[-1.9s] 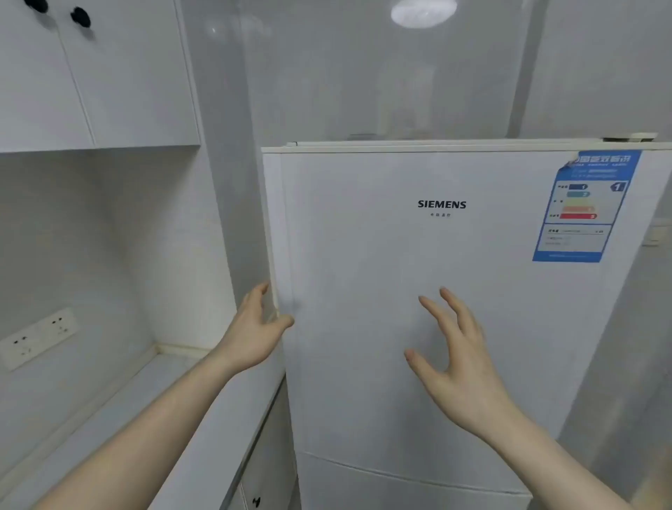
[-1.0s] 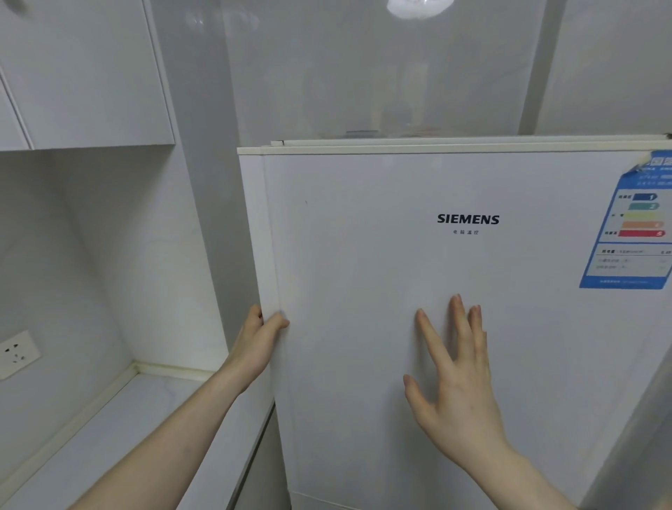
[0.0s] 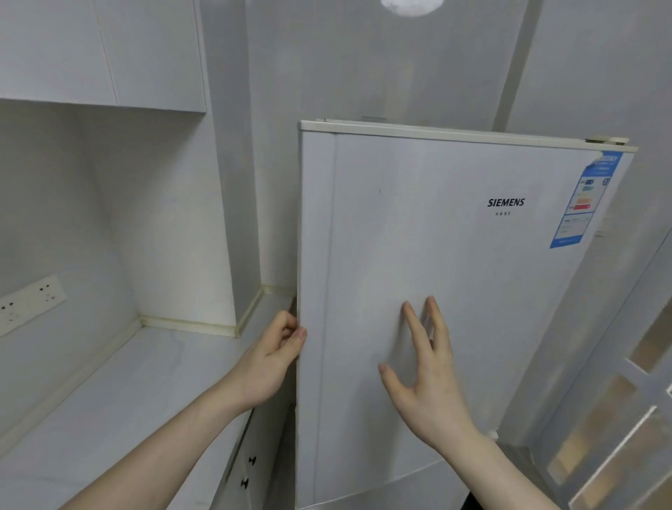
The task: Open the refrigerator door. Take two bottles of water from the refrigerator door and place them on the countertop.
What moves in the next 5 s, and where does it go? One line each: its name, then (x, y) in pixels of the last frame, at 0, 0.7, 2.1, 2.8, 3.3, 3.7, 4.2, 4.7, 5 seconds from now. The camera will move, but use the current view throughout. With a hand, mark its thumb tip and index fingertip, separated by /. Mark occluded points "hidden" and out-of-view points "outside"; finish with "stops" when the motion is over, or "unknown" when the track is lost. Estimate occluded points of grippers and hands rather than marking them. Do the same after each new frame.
white refrigerator door: (446, 305) (514, 364) outside stops
left hand: (306, 329)/(303, 341) outside outside outside outside outside outside outside outside
right hand: (382, 364)/(406, 303) outside outside outside outside outside outside outside outside

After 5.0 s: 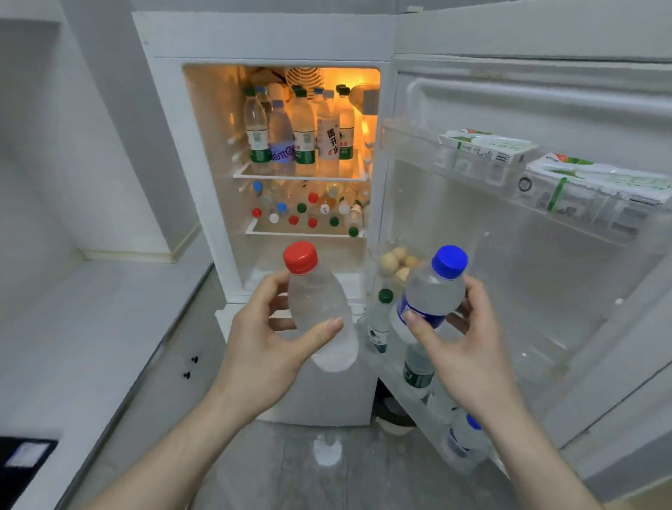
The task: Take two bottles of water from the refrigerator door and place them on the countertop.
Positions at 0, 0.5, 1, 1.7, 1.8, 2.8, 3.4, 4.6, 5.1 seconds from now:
red-capped clear bottle: (318, 307) outside hidden hidden hidden hidden hidden hidden hidden
blue-capped bottle with blue label: (430, 295) (25, 484) outside hidden hidden hidden hidden hidden hidden
left hand: (338, 324)/(316, 276) outside unknown
right hand: (405, 316)/(435, 276) (44, 505)/(60, 440) outside unknown

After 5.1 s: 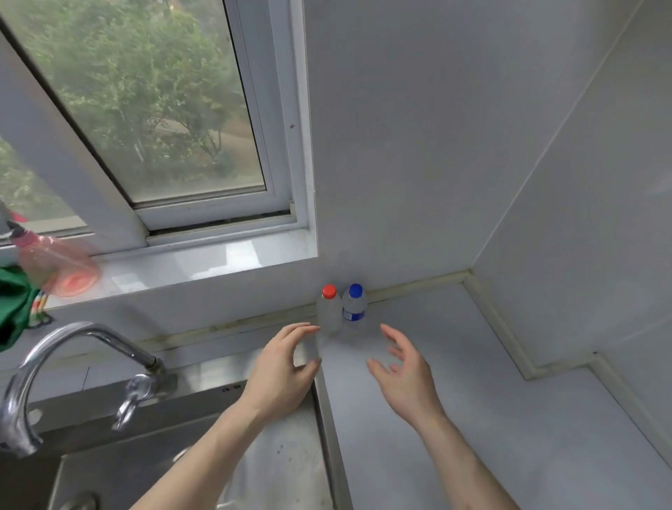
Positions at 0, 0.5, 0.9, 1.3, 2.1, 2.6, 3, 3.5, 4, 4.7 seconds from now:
left hand: (316, 358)/(320, 329) (361, 476)/(376, 434) outside unknown
right hand: (371, 361)/(381, 325) outside/(456, 463) outside unknown

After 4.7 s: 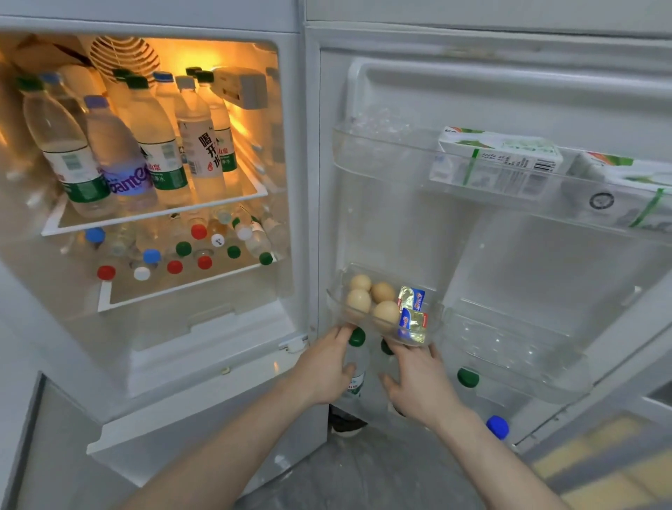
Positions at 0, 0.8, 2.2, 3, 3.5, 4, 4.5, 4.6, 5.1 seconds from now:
green-capped bottle with green and white label: (355, 363) (347, 375) (236, 506) outside hidden hidden hidden hidden hidden
green-capped unlabelled clear bottle: (385, 363) (378, 378) (302, 457) outside hidden hidden hidden hidden hidden
left hand: (355, 361)/(356, 325) (354, 367)/(351, 351) (247, 495)/(237, 471) unknown
right hand: (382, 372)/(381, 334) (372, 361)/(382, 347) (291, 451)/(290, 425) outside unknown

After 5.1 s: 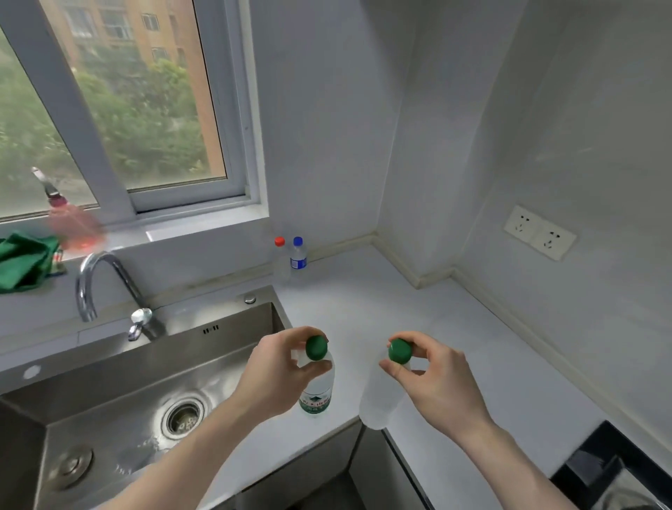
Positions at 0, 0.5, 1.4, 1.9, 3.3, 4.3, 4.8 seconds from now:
green-capped bottle with green and white label: (316, 378) (296, 314) (316, 259) (315, 247) stops
green-capped unlabelled clear bottle: (384, 386) (350, 312) (350, 263) (348, 250) (333, 230) stops
left hand: (327, 362)/(325, 344) (304, 292)/(301, 280) (317, 244)/(318, 236) (311, 228)/(316, 224) (312, 217)/(318, 220) (274, 273)/(284, 260) (348, 300)/(363, 284)
right hand: (382, 363)/(389, 345) (348, 293)/(356, 284) (348, 253)/(352, 243) (348, 239)/(351, 231) (331, 224)/(334, 212) (344, 271)/(348, 247) (402, 329)/(412, 298)

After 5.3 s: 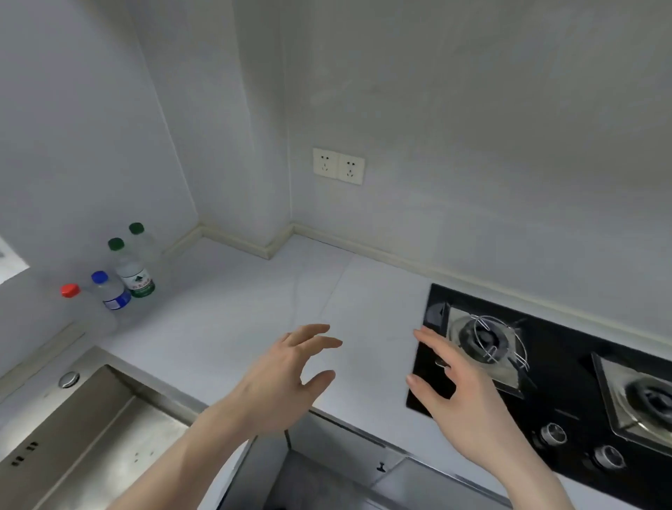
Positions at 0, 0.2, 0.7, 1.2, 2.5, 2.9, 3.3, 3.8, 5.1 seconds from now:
left hand: (333, 367)/(344, 337) (414, 387)/(431, 360) outside unknown
right hand: (410, 376)/(412, 329) (517, 428)/(531, 378) outside unknown

